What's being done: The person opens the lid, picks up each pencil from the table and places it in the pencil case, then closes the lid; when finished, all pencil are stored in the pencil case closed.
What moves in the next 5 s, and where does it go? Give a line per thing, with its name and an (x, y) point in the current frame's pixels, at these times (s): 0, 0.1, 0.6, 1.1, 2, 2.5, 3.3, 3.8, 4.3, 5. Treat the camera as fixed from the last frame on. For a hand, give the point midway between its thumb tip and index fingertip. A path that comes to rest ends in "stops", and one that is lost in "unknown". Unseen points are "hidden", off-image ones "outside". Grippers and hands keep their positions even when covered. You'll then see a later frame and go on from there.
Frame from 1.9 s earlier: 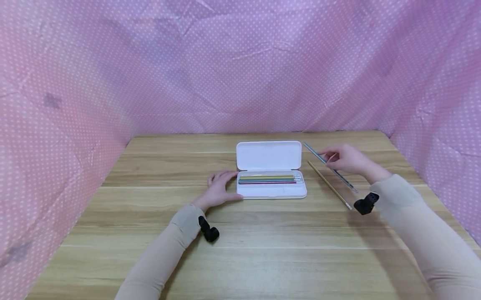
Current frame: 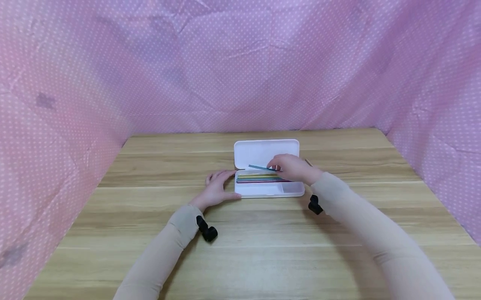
right hand: (271, 171) (269, 172) (262, 174) (260, 174) (265, 171) (275, 175) (302, 175) (314, 169) (320, 165) (320, 173)

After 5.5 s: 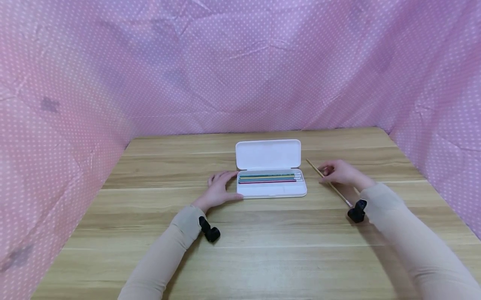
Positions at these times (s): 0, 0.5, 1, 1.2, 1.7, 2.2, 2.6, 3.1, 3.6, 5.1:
tan pencil: (329, 183) (327, 184) (329, 184) (329, 182) (329, 174) (328, 169) (318, 166) (306, 166) (294, 167) (269, 173)
right hand: (319, 177) (319, 178) (321, 178) (322, 176) (322, 167) (322, 162) (313, 159) (299, 162) (286, 164) (260, 173)

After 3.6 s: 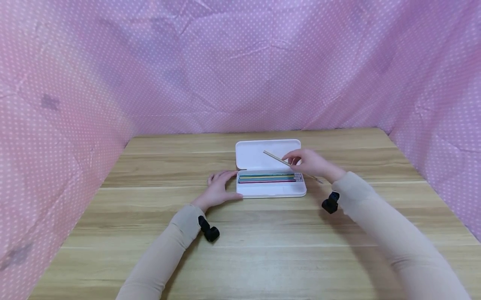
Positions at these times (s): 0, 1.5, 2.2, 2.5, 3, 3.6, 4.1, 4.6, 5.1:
tan pencil: (295, 167) (270, 173) stops
right hand: (286, 165) (261, 173) (263, 174) (263, 173) (263, 172) (270, 153) (269, 146) (269, 147) (272, 161)

